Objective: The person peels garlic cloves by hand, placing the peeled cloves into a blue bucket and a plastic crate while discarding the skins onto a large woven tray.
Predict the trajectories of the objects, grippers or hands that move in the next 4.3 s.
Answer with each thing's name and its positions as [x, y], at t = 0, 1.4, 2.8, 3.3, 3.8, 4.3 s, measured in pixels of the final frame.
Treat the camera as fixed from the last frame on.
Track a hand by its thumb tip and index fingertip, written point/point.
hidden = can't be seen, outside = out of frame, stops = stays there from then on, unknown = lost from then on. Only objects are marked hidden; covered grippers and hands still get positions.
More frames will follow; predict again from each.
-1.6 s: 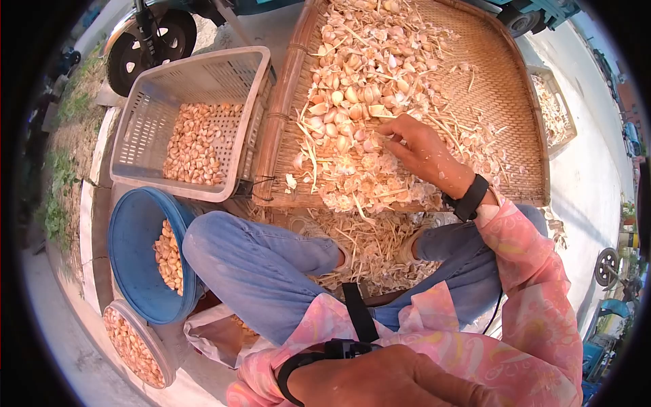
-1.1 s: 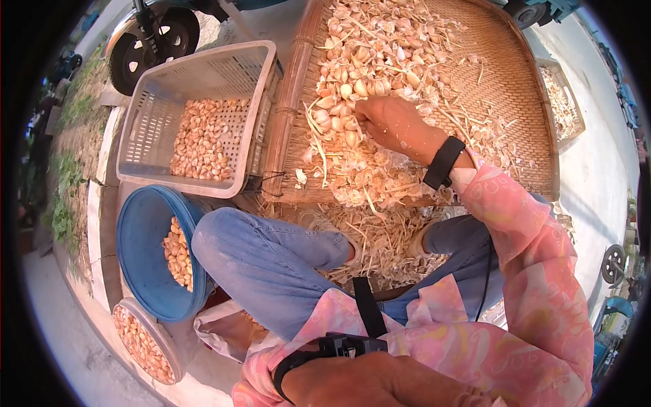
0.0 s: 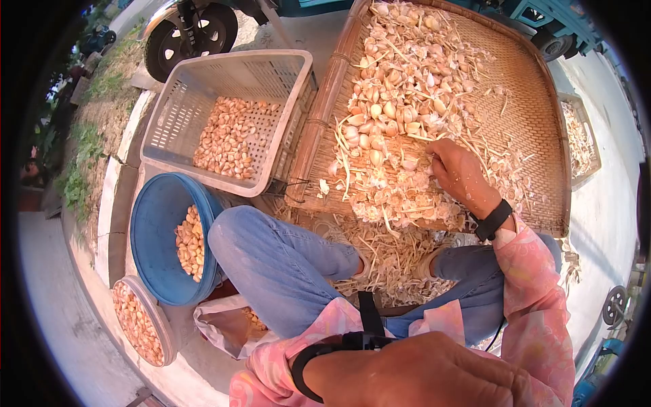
pale garlic clove: hidden [423, 170] [421, 170] [410, 164] [419, 194] [444, 326]
right hand: [438, 161]/[433, 152] [431, 158]/[424, 154] [426, 180]/[420, 166] [430, 152]/[427, 141] [423, 160]/[421, 146] [419, 157]/[418, 149]

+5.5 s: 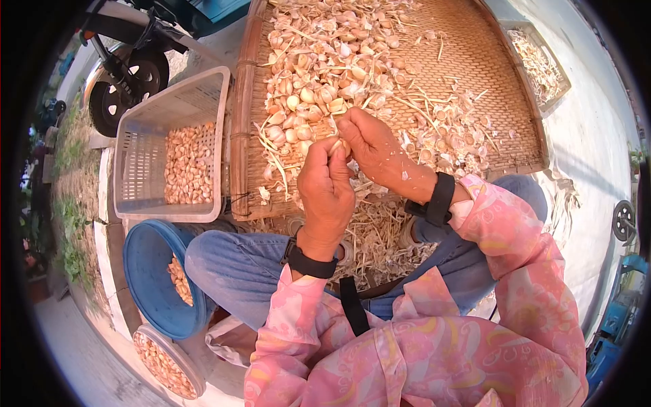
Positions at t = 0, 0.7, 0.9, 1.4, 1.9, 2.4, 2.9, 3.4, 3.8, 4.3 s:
pale garlic clove: [339, 148] [236, 162] hidden hidden hidden hidden hidden hidden hidden hidden
plump garlic clove: hidden hidden hidden [325, 144] [336, 155] [328, 152] [319, 148] [263, 170] hidden hidden
left hand: [339, 148]/[342, 144] [232, 150]/[240, 140] [204, 156]/[197, 147] [329, 146]/[324, 144] [324, 156]/[327, 153] [178, 154]/[177, 145] [309, 148]/[324, 142] [242, 174]/[261, 162] [175, 232]/[177, 222] [302, 139]/[303, 136]
right hand: [335, 127]/[343, 133] [315, 138]/[312, 130] [311, 155]/[303, 142] [329, 158]/[333, 140] [333, 171]/[332, 152] [338, 136]/[335, 126] [320, 147]/[323, 145] [339, 121]/[331, 114] [313, 139]/[307, 128] [317, 152]/[312, 138]

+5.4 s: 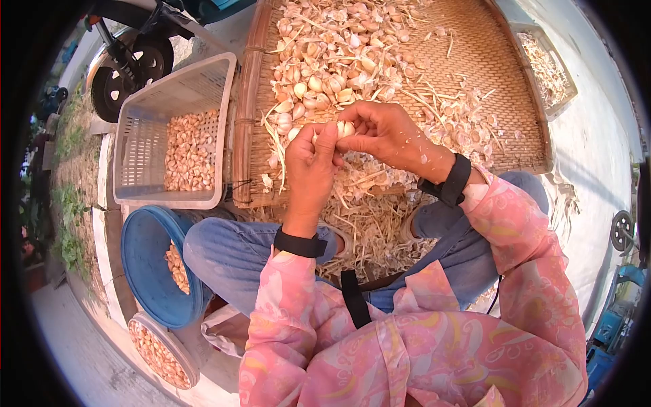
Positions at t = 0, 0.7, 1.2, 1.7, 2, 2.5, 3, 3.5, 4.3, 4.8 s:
cream garlic piece: [344, 129] [344, 131] [345, 132] [344, 124] [347, 116] [336, 134] [338, 141] hidden hidden [519, 359]
round white garlic clove: hidden [294, 135] [294, 135] [294, 135] [294, 135] [294, 135] [294, 135] [296, 131] [338, 104] [319, 125]
left hand: [329, 126]/[339, 135] [335, 131]/[343, 137] [313, 129]/[330, 133] [247, 124]/[253, 126] [137, 129]/[140, 131] [169, 224]/[172, 227] [319, 147]/[330, 164] [303, 132]/[299, 118] [333, 113]/[333, 114] [313, 139]/[316, 132]
right hand: [342, 145]/[340, 128] [345, 151]/[339, 134] [346, 144]/[338, 127] [343, 135]/[335, 118] [346, 128]/[340, 111] [336, 141]/[330, 130] [341, 149]/[332, 135] outside unknown

